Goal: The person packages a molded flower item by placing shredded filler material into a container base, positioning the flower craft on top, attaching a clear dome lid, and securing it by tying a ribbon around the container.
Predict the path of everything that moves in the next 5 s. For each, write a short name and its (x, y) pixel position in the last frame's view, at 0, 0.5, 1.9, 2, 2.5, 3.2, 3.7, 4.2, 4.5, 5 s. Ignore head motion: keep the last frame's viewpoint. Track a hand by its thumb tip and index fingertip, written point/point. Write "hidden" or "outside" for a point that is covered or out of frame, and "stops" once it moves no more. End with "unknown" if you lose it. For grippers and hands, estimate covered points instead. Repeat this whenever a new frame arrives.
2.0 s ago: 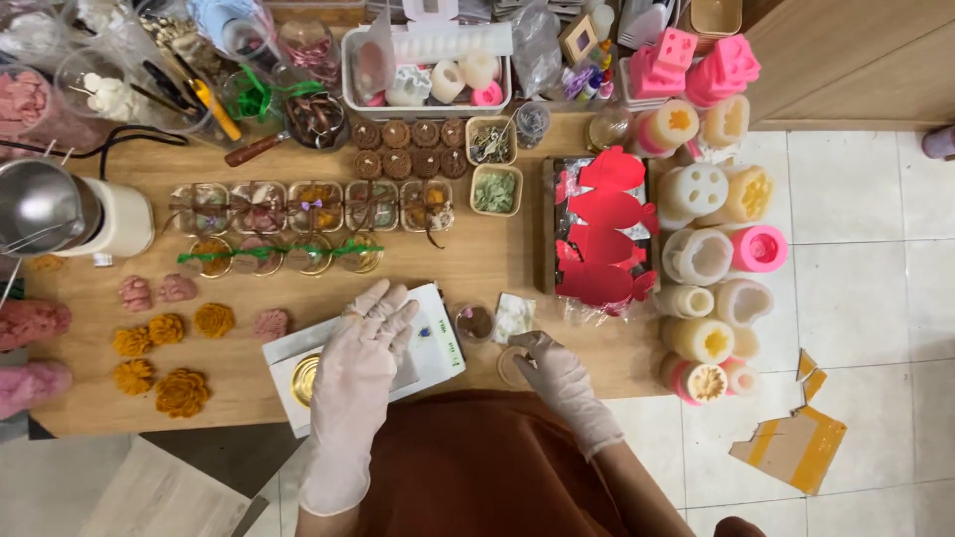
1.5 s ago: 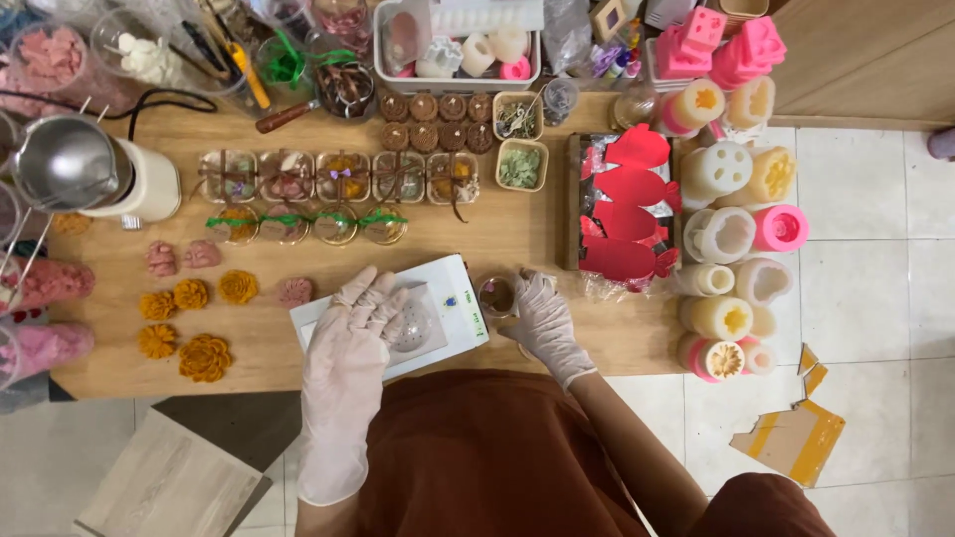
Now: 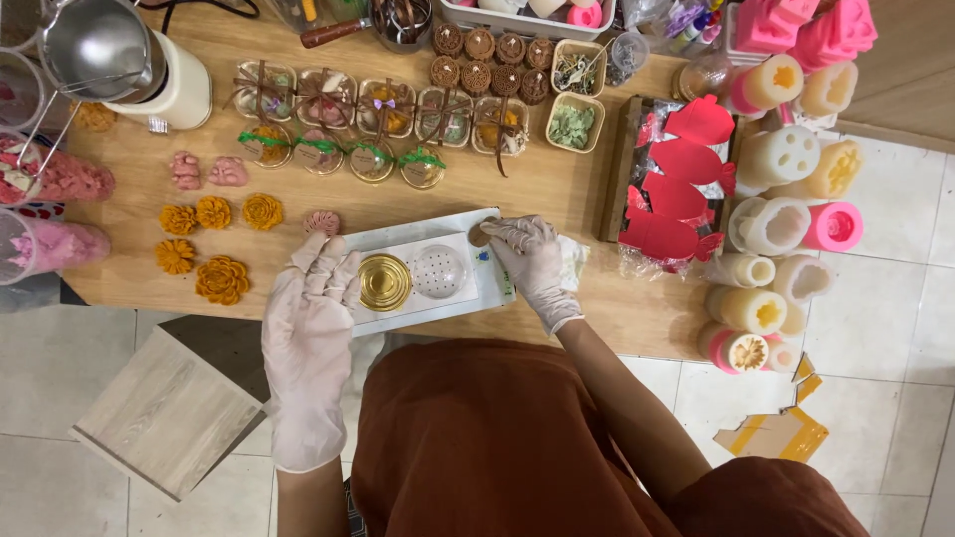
clear round plastic lid: (561, 311) (561, 311) (561, 311) (561, 311) (561, 311) (565, 309) (568, 250) (595, 297) (595, 297) (588, 292)
small white folded packet: (571, 263) (571, 263) (571, 263) (571, 263) (571, 263) (571, 263) (572, 234) (589, 241) (587, 253) (566, 182)
left hand: (284, 279)/(317, 237) (295, 286)/(320, 250) (299, 270)/(325, 236) (295, 269)/(327, 232) (315, 256)/(340, 226) (387, 251)/(401, 215) (413, 254)/(430, 221) (508, 277)/(499, 244) (568, 237)/(585, 207) (550, 181)/(552, 169)
right hand: (492, 245)/(487, 228) (568, 248)/(576, 237) (517, 218)/(521, 201) (517, 216)/(521, 201) (492, 233)/(490, 221) (550, 322)/(573, 281) (548, 269)/(576, 234) (581, 318)/(601, 298) (604, 312)/(617, 297) (565, 315)/(572, 274)

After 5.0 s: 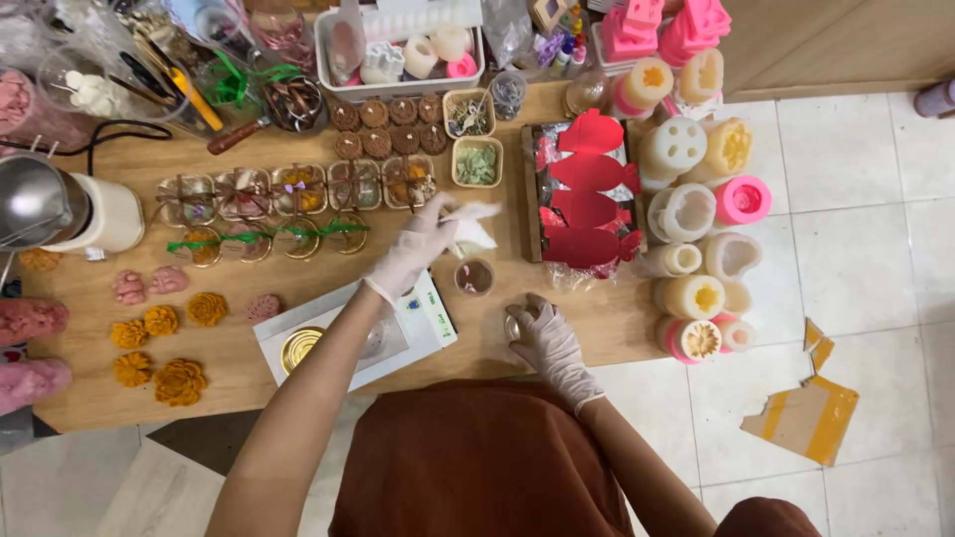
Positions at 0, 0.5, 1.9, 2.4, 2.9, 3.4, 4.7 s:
clear round plastic lid: (519, 324) (520, 313) (500, 269) (472, 271) (462, 255) (544, 62) (533, 83)
small plastic cup of brown labels: (473, 277) (473, 277) (473, 277) (472, 276) (462, 260) (545, 70) (533, 86)
small white folded packet: (473, 225) (474, 215) (466, 198) stops
left hand: (462, 227)/(463, 214) (471, 248)/(470, 224) (473, 188)/(467, 154) (399, 231)/(384, 186) (411, 236)/(395, 186) (421, 235)/(410, 181) (471, 258)/(472, 233)
right hand: (514, 347)/(511, 307) (511, 334)/(527, 296) (490, 292)/(505, 244) (463, 293)/(465, 253) (462, 270)/(455, 240) (533, 81)/(552, 27) (607, 239)/(623, 238)

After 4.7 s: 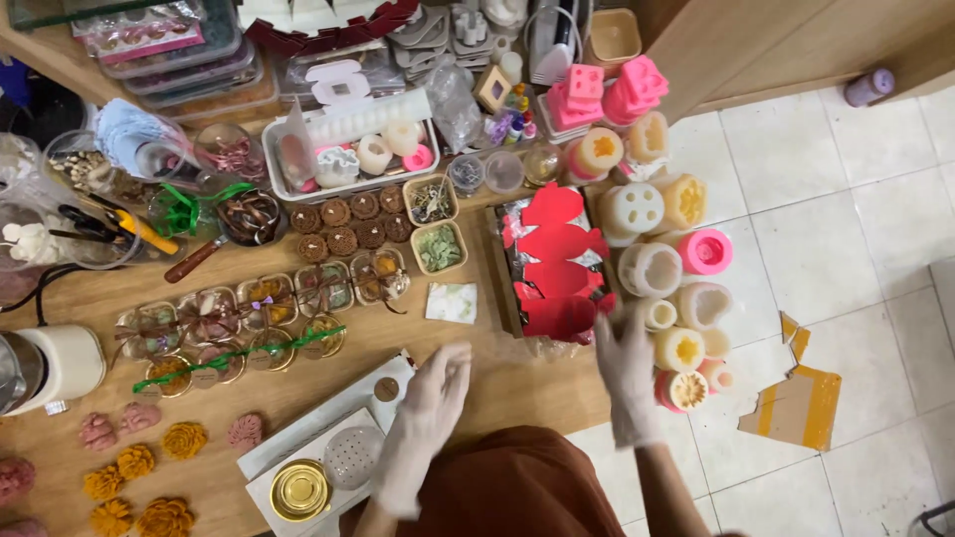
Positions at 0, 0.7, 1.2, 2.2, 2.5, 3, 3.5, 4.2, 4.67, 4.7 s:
cardboard tray of red paper cutouts: (554, 263) (541, 272) (524, 349) (536, 317) (532, 320) (539, 316) (537, 320) (541, 313) (542, 298) (543, 294)
left hand: (466, 381)/(464, 355) (505, 312)/(480, 283) (471, 329)/(478, 295) (470, 312)/(452, 316) (463, 316)/(438, 319) (465, 325)/(473, 311) (470, 341)/(485, 331) (480, 328)/(474, 324) (482, 318)/(476, 308) (483, 315)/(477, 304)
right hand: (600, 321)/(615, 317) (609, 340)/(597, 335) (568, 373)/(577, 361) (566, 359)/(583, 356) (585, 341)/(616, 312) (569, 333)/(598, 293) (571, 332)/(601, 293) (579, 341)/(621, 307) (567, 341)/(564, 339) (567, 339)/(564, 337)

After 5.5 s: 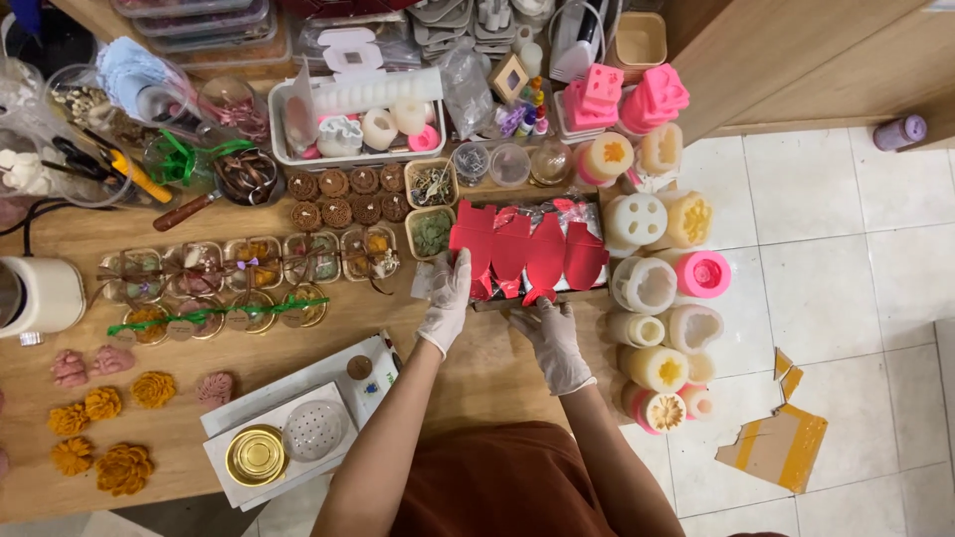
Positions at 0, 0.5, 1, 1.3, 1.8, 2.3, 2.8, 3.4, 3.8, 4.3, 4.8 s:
small white folded packet: (427, 279) (427, 279) (427, 279) (427, 279) (442, 288) (437, 292) (382, 277) stops
cardboard tray of red paper cutouts: (531, 252) (536, 251) (533, 250) (531, 247) (534, 251) (500, 245) stops
flat white box with gold base and clear dome on top: (303, 424) (303, 424) (303, 424) (303, 424) (303, 424) (303, 424) (303, 424) (304, 386) (317, 396) (285, 379) (289, 385)
left hand: (465, 262)/(460, 250) (448, 256)/(441, 268) (444, 249)/(448, 266) (429, 267)/(438, 270) (457, 289)/(427, 283) (456, 284)/(437, 277) (270, 520)/(305, 502) (158, 428)/(177, 411) (195, 386)/(199, 370) (211, 389)/(195, 370) unknown
right hand: (540, 297)/(545, 294) (551, 300)/(553, 301) (553, 300)/(549, 301) (555, 297)/(551, 297) (556, 294)/(548, 294) (558, 291)/(548, 296) (419, 305)/(426, 286) (379, 304)/(384, 310) (399, 312)/(392, 329) (363, 309)/(350, 318) (366, 377)/(396, 348)

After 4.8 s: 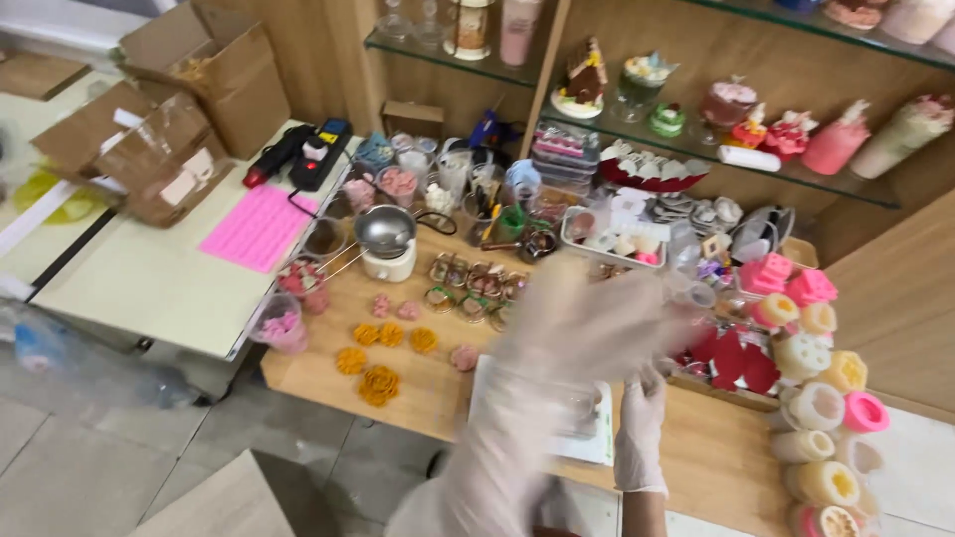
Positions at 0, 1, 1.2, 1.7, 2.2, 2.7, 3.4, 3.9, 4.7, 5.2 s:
clump of tan shredded filler: hidden hidden hidden hidden hidden hidden outside (156, 31) outside outside
left hand: (622, 506)/(579, 309) (845, 226)/(792, 173) (848, 220)/(799, 173) (787, 282)/(751, 236) (493, 505)/(515, 432) (184, 384)/(246, 342) (138, 204)/(123, 186) (145, 210)/(141, 188) (106, 67)/(110, 52) (195, 18)/(217, 16)
right hand: (630, 373)/(641, 372) (627, 360)/(631, 348) (628, 356)/(632, 342) (620, 353)/(622, 336) (590, 337)/(588, 325) (521, 298)/(518, 287) (392, 187)/(388, 176) (215, 56)/(184, 42) outside outside

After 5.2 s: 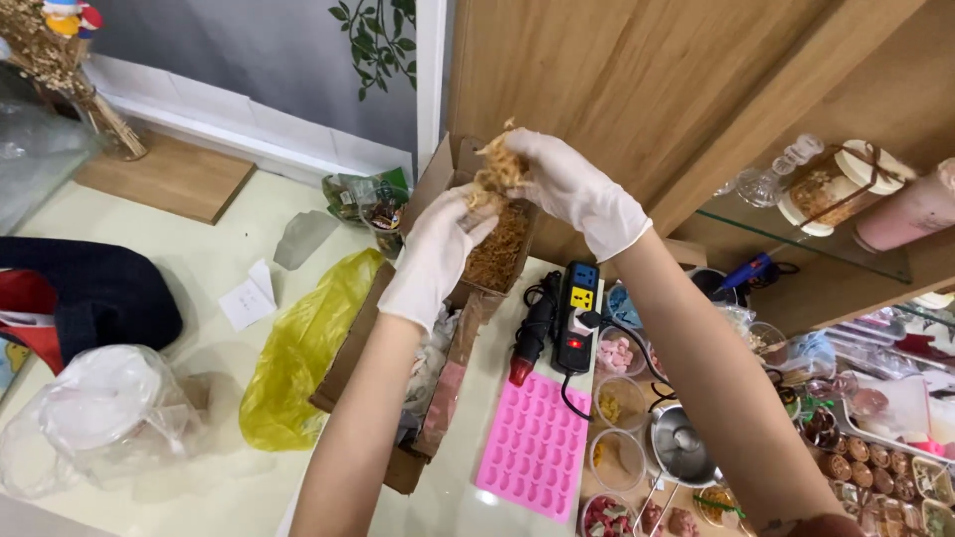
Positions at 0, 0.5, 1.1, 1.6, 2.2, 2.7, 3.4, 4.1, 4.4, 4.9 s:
clump of tan shredded filler: (497, 170) (513, 234) (825, 431) outside outside outside hidden hidden hidden hidden
left hand: (465, 196)/(479, 182) (494, 208)/(510, 201) (731, 370)/(718, 333) outside outside outside outside outside outside outside
right hand: (508, 142)/(491, 148) (546, 244)/(544, 163) (786, 353)/(742, 314) outside outside outside outside outside outside outside

